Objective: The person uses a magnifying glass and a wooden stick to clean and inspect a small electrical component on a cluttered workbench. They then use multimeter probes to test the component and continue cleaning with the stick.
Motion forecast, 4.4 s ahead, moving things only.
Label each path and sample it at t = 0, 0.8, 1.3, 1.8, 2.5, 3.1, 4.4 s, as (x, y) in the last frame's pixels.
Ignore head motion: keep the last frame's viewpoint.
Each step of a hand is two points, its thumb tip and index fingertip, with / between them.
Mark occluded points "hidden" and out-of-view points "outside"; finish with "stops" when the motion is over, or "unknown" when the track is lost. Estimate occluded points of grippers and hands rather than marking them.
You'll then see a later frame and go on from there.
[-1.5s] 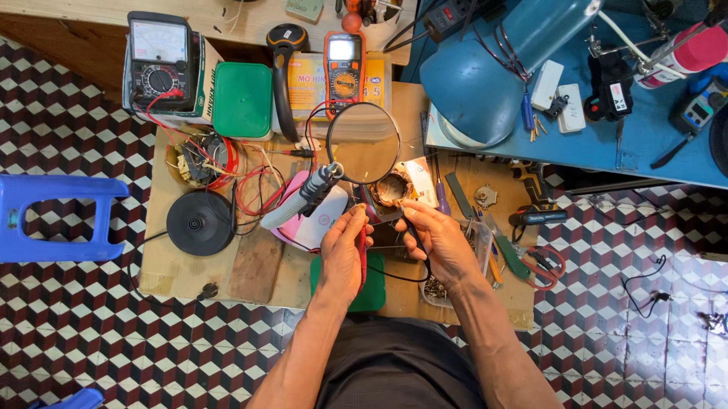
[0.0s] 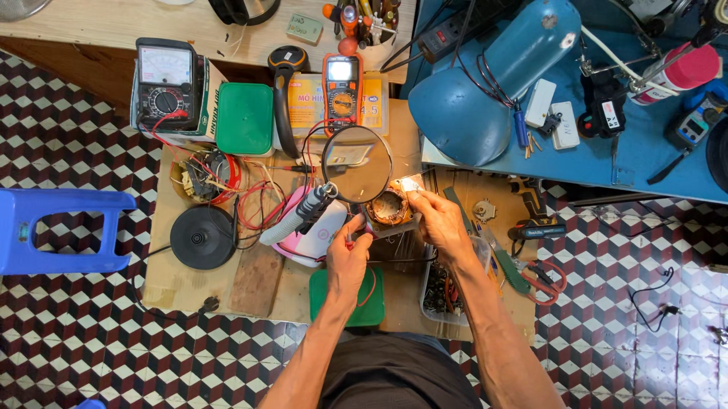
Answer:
red multimeter probe: (350, 240) (360, 214) (358, 214) (347, 219) (357, 232) (363, 251) hidden
black multimeter probe: (428, 222) (429, 226) (425, 230) (426, 262) (411, 289) (397, 291) hidden
left hand: (368, 234)/(362, 216) (373, 216)/(375, 198) (372, 214)/(376, 194) (360, 222)/(362, 202) (373, 234)/(358, 197) (381, 259)/(380, 229) (350, 202)/(358, 207)
right hand: (415, 194)/(408, 205) (423, 202)/(416, 214) (420, 209)/(414, 222) (429, 232)/(416, 231) (409, 261)/(397, 255) (392, 270)/(380, 262) (390, 220)/(400, 207)

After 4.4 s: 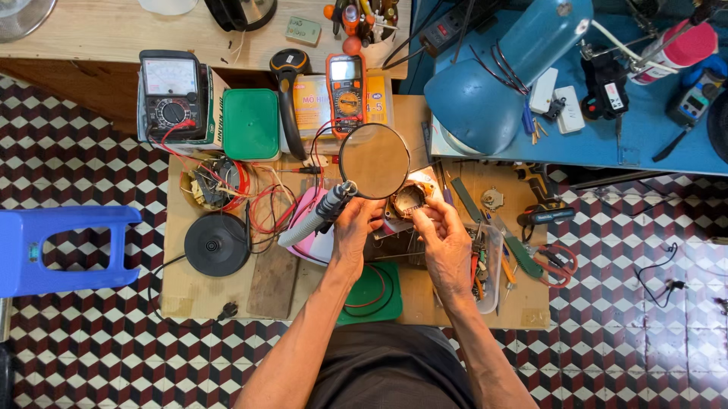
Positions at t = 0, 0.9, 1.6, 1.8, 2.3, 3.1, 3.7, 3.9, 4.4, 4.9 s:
left hand: (374, 199)/(382, 203) (380, 203)/(384, 200) (376, 203)/(382, 203) (376, 202)/(382, 203) (376, 204)/(381, 206) (371, 191)/(381, 191) (372, 191)/(378, 188) stops
right hand: (419, 214)/(426, 200) (418, 210)/(418, 201) (436, 200)/(418, 197) (434, 197)/(415, 196) (421, 206)/(417, 196) stops

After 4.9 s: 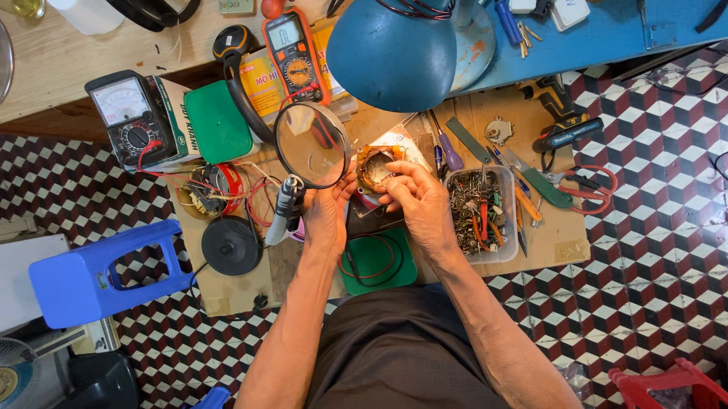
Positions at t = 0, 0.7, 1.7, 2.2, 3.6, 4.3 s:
copper-wound motor stator: (378, 169) (378, 169) (388, 167) (390, 155) (379, 153) (374, 149)
left hand: (334, 169)/(345, 161) (327, 177)/(334, 169) (364, 191)/(363, 169) (356, 158)/(377, 140) (347, 162)/(368, 147) (343, 151)/(357, 139)
right hand: (391, 182)/(387, 166) (394, 182)/(387, 170) (393, 199)/(403, 139) (387, 182)/(410, 146) (387, 158)/(394, 136) (390, 160)/(395, 138)

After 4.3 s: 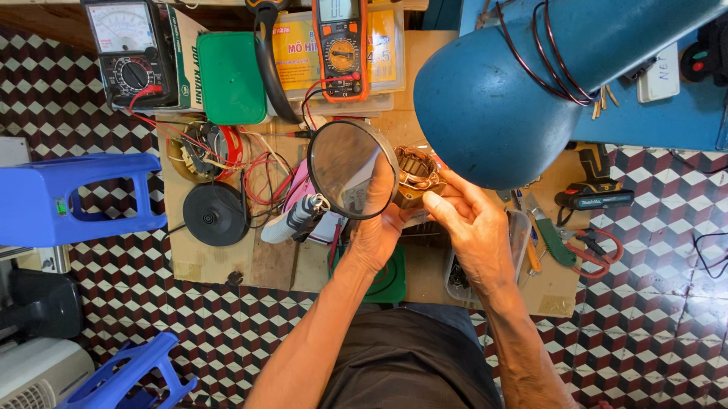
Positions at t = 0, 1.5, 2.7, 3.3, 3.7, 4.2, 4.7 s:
copper-wound motor stator: (414, 176) (408, 185) (418, 183) (419, 181) (422, 181) (423, 180) (428, 180)
left hand: (380, 173)/(396, 156) (381, 173)/(396, 150) (394, 176)/(412, 153) (390, 183)/(398, 167) (395, 187)/(397, 169) (396, 187)/(393, 168) (398, 193)/(394, 177)
right hand: (431, 199)/(439, 168) (491, 187)/(486, 177) (448, 177)/(451, 161) (448, 173)/(443, 154) (453, 172)/(440, 151) (456, 175)/(441, 153) (458, 169)/(456, 158)

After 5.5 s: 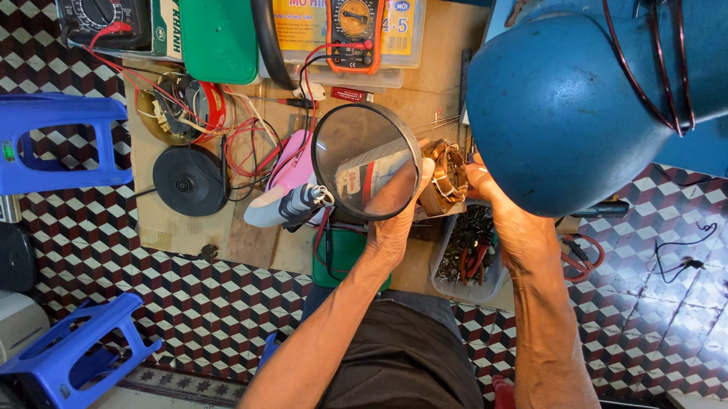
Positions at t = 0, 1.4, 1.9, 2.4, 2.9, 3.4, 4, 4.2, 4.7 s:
copper-wound motor stator: (441, 176) (429, 179) (421, 190) stops
left hand: (427, 177)/(424, 155) (397, 159)/(420, 151) (389, 155)/(418, 146) (383, 167)/(412, 155) (383, 172)/(410, 156) (386, 173)/(404, 152) (388, 174)/(406, 152) (389, 173)/(407, 153) (388, 171)/(414, 152)
right hand: (473, 169)/(477, 158) (471, 169)/(465, 166) (462, 174)/(454, 164) (454, 184)/(449, 164) (453, 191)/(449, 176) (451, 193)/(448, 182) (453, 190)/(451, 184) (452, 190)/(450, 188) (456, 187)/(455, 177)

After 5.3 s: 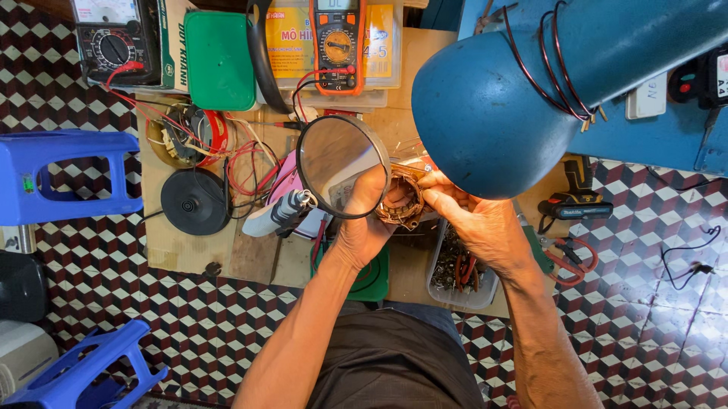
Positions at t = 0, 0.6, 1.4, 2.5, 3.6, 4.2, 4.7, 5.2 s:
left hand: (374, 175)/(401, 161) (378, 168)/(412, 161) (380, 163)/(418, 160) (381, 174)/(403, 159) (379, 166)/(416, 158) (380, 171)/(405, 159) (383, 173)/(417, 161) (382, 176)/(407, 163)

